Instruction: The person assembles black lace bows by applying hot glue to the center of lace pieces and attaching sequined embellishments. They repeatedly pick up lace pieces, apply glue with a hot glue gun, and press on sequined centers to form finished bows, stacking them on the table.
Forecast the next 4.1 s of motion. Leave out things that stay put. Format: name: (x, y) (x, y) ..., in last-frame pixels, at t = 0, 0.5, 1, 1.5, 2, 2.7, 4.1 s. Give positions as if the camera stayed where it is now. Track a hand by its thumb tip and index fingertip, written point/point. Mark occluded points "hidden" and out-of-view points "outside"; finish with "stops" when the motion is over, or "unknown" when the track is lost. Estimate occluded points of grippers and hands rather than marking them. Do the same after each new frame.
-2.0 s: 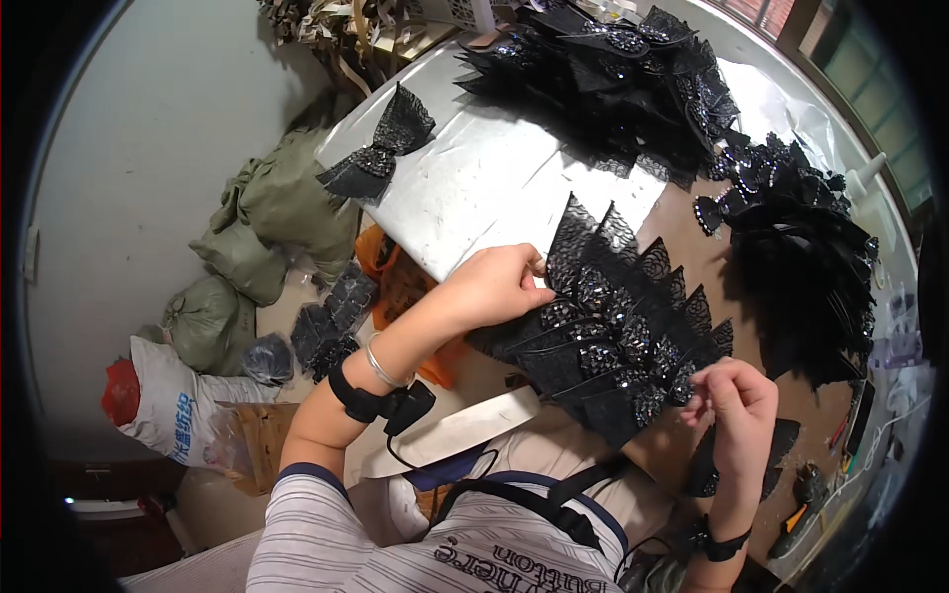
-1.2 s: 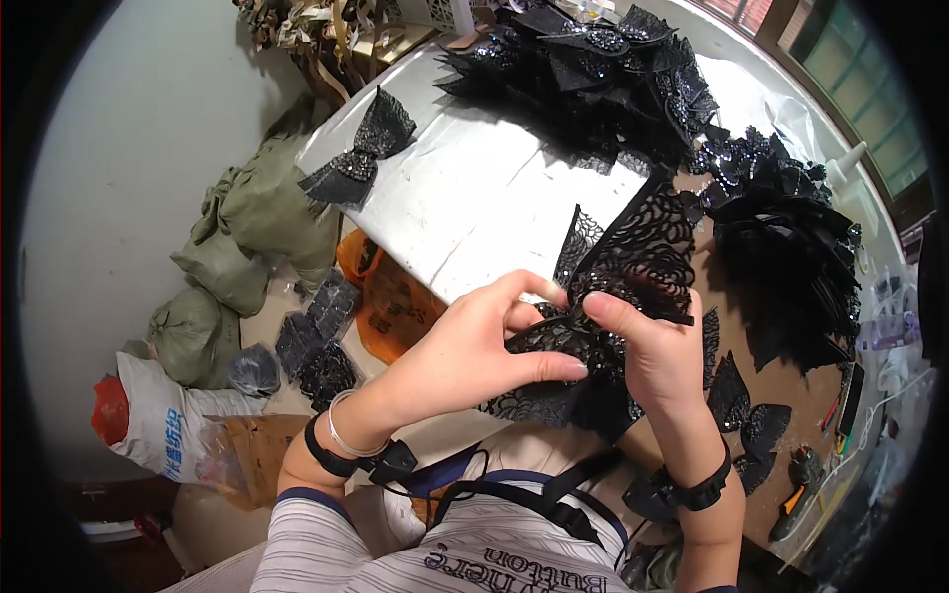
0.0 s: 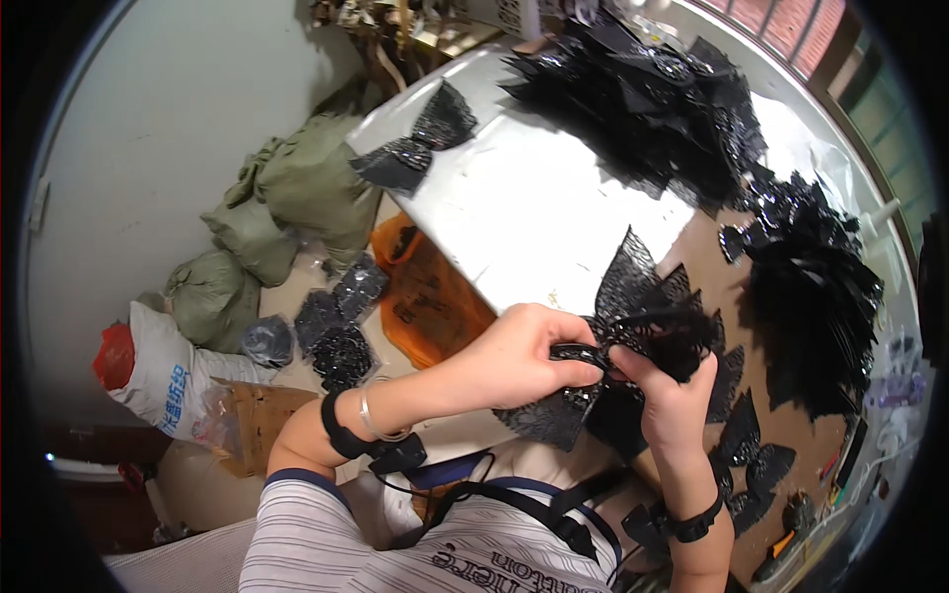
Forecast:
black lace bow with sequins: (605, 356) (601, 326) (607, 331) (430, 145) (442, 148) stops
black lace bow with sequins: hidden hidden hidden (606, 322) (607, 333) (634, 351) (604, 365)
left hand: (589, 380)/(592, 362) (575, 353)/(572, 336) (590, 358)/(590, 339) (433, 163)/(418, 141) (586, 340)/(573, 314) (605, 373)/(600, 335) (596, 394)/(580, 373)
right hand: (617, 350)/(627, 340) (649, 291)/(620, 290) (625, 311)/(624, 299) (675, 357)/(670, 323) (697, 355)/(680, 370) (634, 336)/(637, 313) (623, 358)/(630, 335)

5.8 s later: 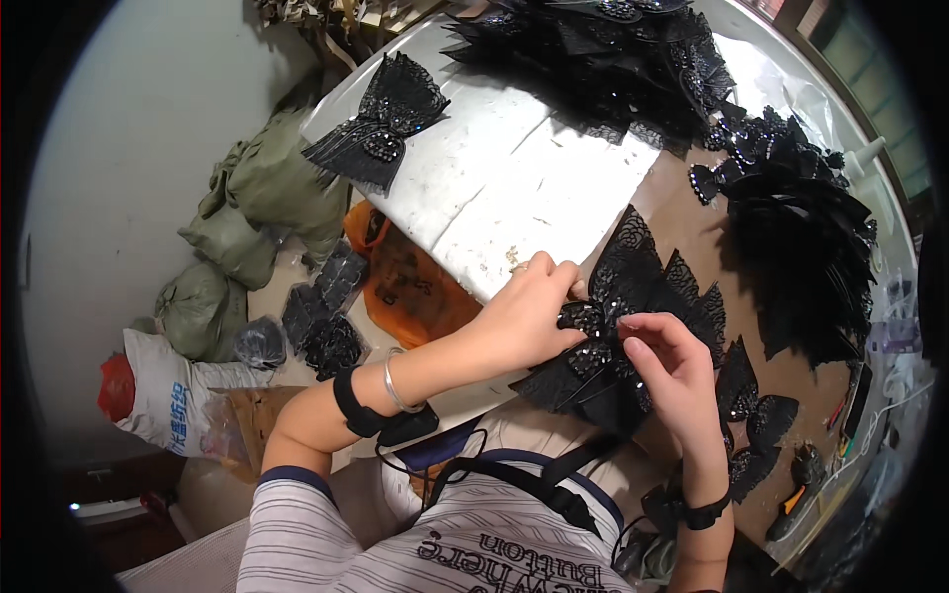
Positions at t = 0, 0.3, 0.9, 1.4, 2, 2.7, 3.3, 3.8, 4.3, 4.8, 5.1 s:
black lace bow with sequins: (605, 314) (577, 283) (604, 316) (608, 296) (529, 255) (376, 132) (390, 133) stops
black lace bow with sequins: hidden hidden hidden hidden hidden (605, 343) (611, 347) (631, 350) (638, 358) (612, 355) (575, 323)
left hand: (576, 328)/(571, 285) (564, 312)/(563, 277) (589, 346)/(586, 319) (592, 328)/(593, 300) (517, 273)/(520, 256) (391, 150)/(375, 120) (604, 348)/(591, 315) (616, 363)/(618, 314) (615, 389)/(603, 351) (602, 376)/(593, 352) (573, 340)/(562, 314)
right hand: (634, 344)/(629, 327) (621, 352)/(619, 326) (620, 324)/(633, 304) (627, 298)/(629, 287) (544, 243)/(547, 236) (737, 345)/(725, 329) (660, 389)/(659, 363) (633, 347)/(636, 323) (641, 347)/(650, 337) (619, 339)/(625, 336) (584, 305)/(596, 275)

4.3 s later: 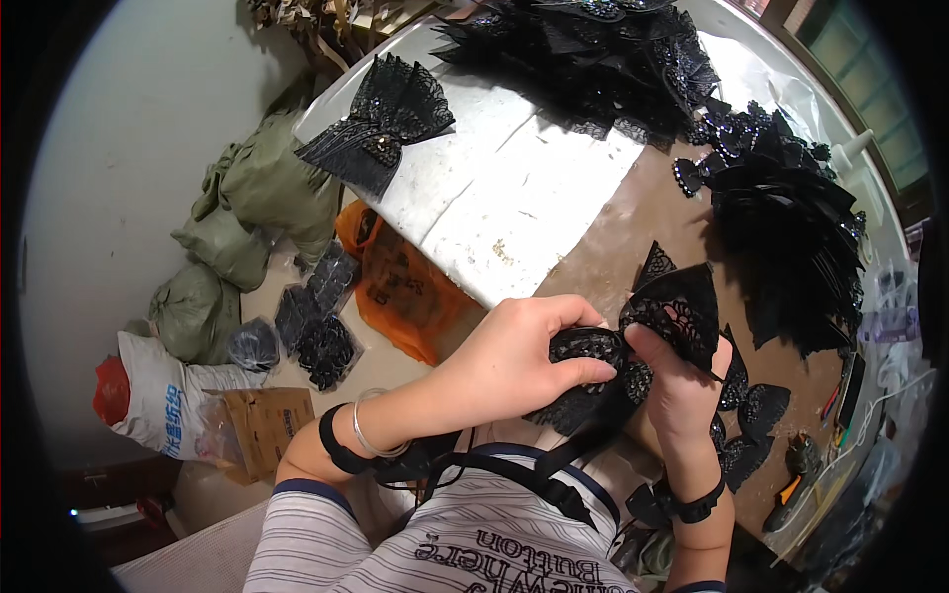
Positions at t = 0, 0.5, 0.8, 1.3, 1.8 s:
black lace bow with sequins: (623, 341) (598, 339) (560, 308) (379, 127) (428, 117)
left hand: (603, 376)/(590, 339) (590, 364)/(580, 340) (561, 328)/(549, 304) (377, 150)/(373, 135) (545, 292)/(544, 268)
right hand: (628, 333)/(636, 323) (606, 326)/(611, 323) (571, 294)/(582, 264) (618, 325)/(621, 308) (719, 413)/(705, 424)

